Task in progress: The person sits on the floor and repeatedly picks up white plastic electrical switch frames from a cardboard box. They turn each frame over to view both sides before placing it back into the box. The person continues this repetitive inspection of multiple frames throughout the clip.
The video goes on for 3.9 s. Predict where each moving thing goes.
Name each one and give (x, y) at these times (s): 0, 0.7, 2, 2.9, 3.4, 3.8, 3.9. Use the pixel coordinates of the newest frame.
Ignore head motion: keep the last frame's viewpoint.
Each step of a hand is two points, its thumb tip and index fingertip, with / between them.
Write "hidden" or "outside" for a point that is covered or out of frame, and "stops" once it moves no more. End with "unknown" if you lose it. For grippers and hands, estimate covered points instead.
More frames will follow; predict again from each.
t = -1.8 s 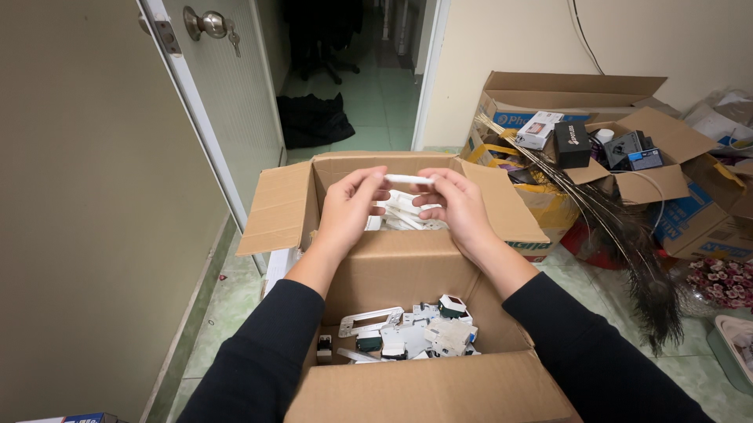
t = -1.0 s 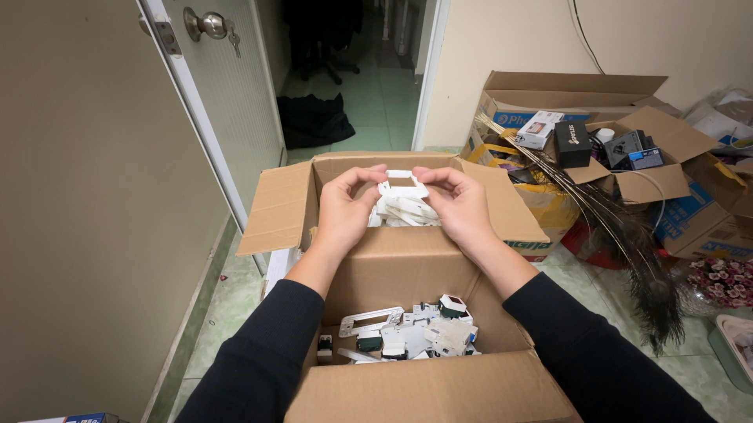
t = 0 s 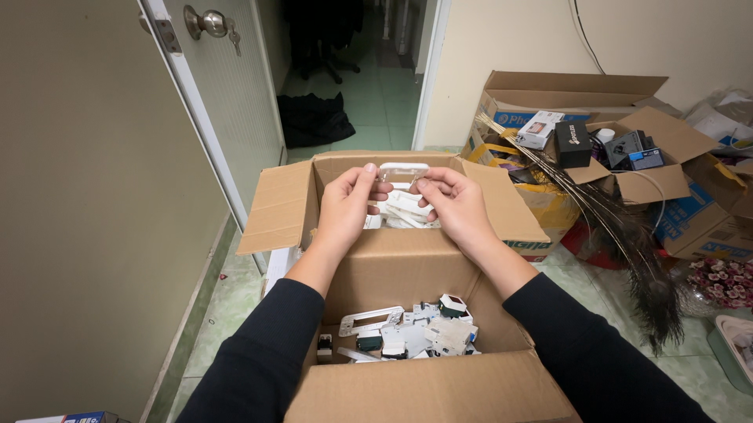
white plastic switch frame: (402, 175) (414, 188) (402, 178) (403, 180) (407, 185) (403, 176) (402, 177)
left hand: (373, 165)/(384, 174) (411, 203)/(407, 177) (384, 189)/(387, 182) (387, 189)/(378, 166) (385, 190)/(387, 177) (385, 183)/(384, 172) (385, 183)/(385, 173)
right hand: (419, 183)/(417, 173) (412, 202)/(414, 181) (417, 182)/(416, 173) (418, 189)/(426, 171) (414, 190)/(419, 176) (424, 187)/(422, 170) (425, 191)/(418, 170)

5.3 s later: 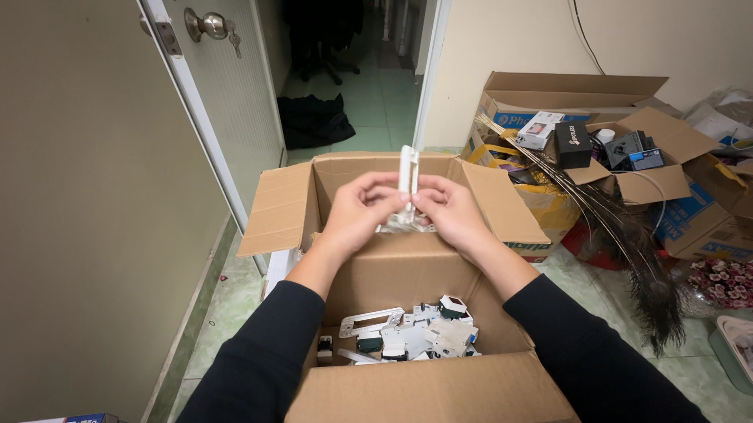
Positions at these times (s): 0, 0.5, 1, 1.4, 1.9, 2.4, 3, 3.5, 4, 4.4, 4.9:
white plastic switch frame: (408, 184) (399, 196) (411, 204) hidden hidden hidden hidden hidden hidden hidden hidden
white plastic switch frame: (371, 322) (371, 322) (371, 322) (371, 322) (365, 322) (358, 329) (401, 179) stops
left hand: (409, 201)/(403, 175) (393, 200)/(396, 190) (380, 181)/(369, 190) (382, 183)/(383, 189) (384, 189)/(373, 189) (386, 191)/(379, 189) (385, 192)/(385, 177) (381, 189)/(385, 176) (381, 188)/(379, 169) (378, 176)/(385, 171) (381, 185)/(380, 176)
right hand: (413, 200)/(413, 180) (397, 211)/(402, 189) (423, 188)/(416, 183) (409, 202)/(408, 192) (368, 324)/(363, 314) (371, 309)/(370, 313) (408, 190)/(405, 176) (414, 186)/(417, 171) (414, 186)/(424, 167) (420, 186)/(416, 167) (417, 185)/(417, 172)

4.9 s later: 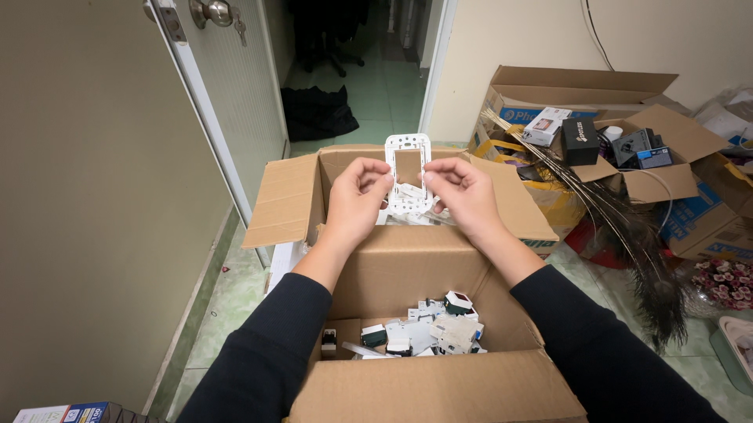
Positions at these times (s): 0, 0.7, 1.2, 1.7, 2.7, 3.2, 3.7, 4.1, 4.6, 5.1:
left hand: (389, 178)/(389, 168) (422, 202)/(412, 171) (391, 187)/(387, 170) (393, 187)/(392, 178) (390, 184)/(390, 170) (389, 185)/(394, 171) (395, 179)/(393, 161) (387, 168)/(391, 165) (382, 170)/(387, 164) (407, 185)/(403, 166)
right hand: (426, 178)/(426, 165) (419, 198)/(426, 171) (415, 187)/(420, 164) (409, 196)/(414, 173) (421, 184)/(425, 169) (417, 186)/(424, 171) (424, 178)/(433, 159) (424, 182)/(424, 162) (431, 179)/(423, 164) (419, 191)/(424, 172)

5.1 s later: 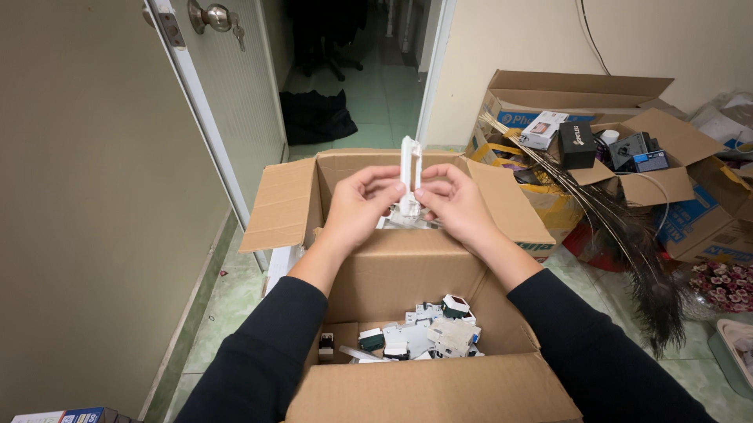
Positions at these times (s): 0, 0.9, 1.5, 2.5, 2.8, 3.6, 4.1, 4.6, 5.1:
white plastic switch frame: (411, 176) (402, 183) (403, 180) (406, 176) (405, 181) (409, 173) (406, 177) (410, 183) (401, 189)
left hand: (404, 188)/(400, 169) (391, 191)/(390, 177) (388, 183)/(384, 181) (389, 188)/(388, 170) (386, 189)/(390, 175) (381, 168)/(393, 174) (393, 184)/(383, 170) (412, 196)/(400, 173) (397, 195)/(392, 181)

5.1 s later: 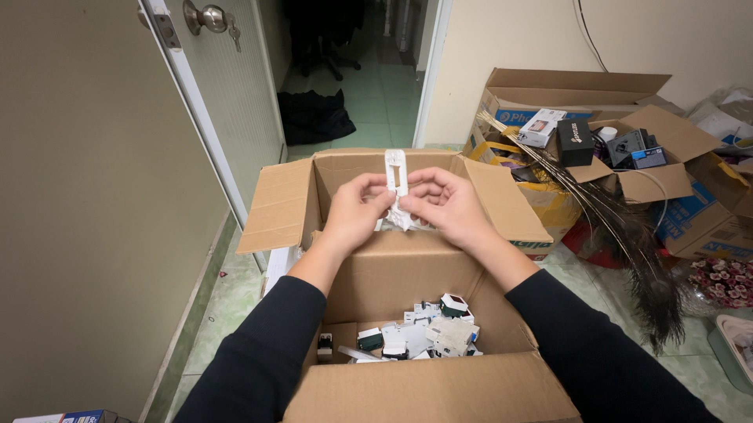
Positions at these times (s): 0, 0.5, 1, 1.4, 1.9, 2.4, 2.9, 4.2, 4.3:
white plastic switch frame: (398, 188) (401, 179) (406, 175) (402, 177) (407, 182) (403, 173) (403, 176) (402, 182) (404, 191)
left hand: (394, 194)/(389, 181) (387, 183)/(382, 180) (385, 184)/(387, 178) (388, 188)/(383, 171) (389, 190)/(389, 178) (385, 183)/(383, 172) (379, 169)/(386, 176) (393, 193)/(388, 175) (399, 199)/(399, 181)
right hand: (403, 203)/(406, 179) (418, 181)/(417, 176) (427, 180)/(418, 175) (415, 187)/(421, 170) (415, 188)/(422, 172) (424, 183)/(421, 168) (420, 180)/(415, 172) (408, 195)/(414, 176) (402, 208)/(410, 185)

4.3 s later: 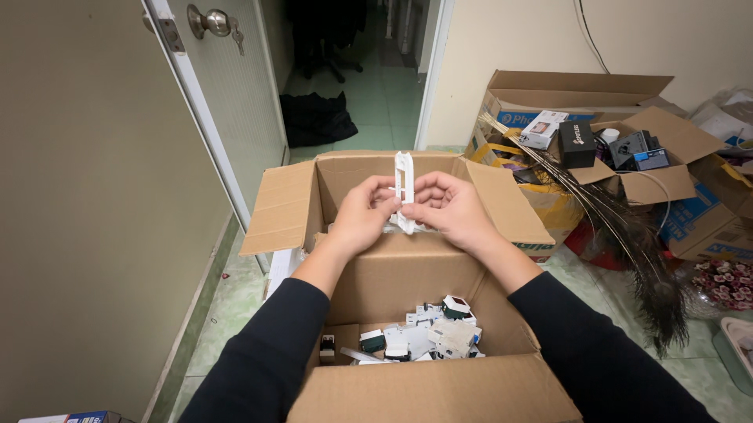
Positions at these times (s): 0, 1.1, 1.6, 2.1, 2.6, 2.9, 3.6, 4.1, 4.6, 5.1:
left hand: (399, 201)/(399, 183) (388, 191)/(386, 175) (386, 198)/(391, 189) (387, 184)/(386, 175) (386, 185)/(381, 174) (407, 194)/(398, 173) (389, 192)/(387, 178) (385, 182)/(374, 181) (371, 175)/(384, 189) (389, 189)/(383, 192)
right hand: (403, 210)/(411, 187) (417, 190)/(421, 174) (418, 192)/(420, 181) (425, 182)/(421, 174) (413, 191)/(416, 178) (418, 197)/(420, 179) (409, 198)/(414, 180) (424, 188)/(423, 181) (400, 217)/(390, 211) (403, 323)/(392, 322)

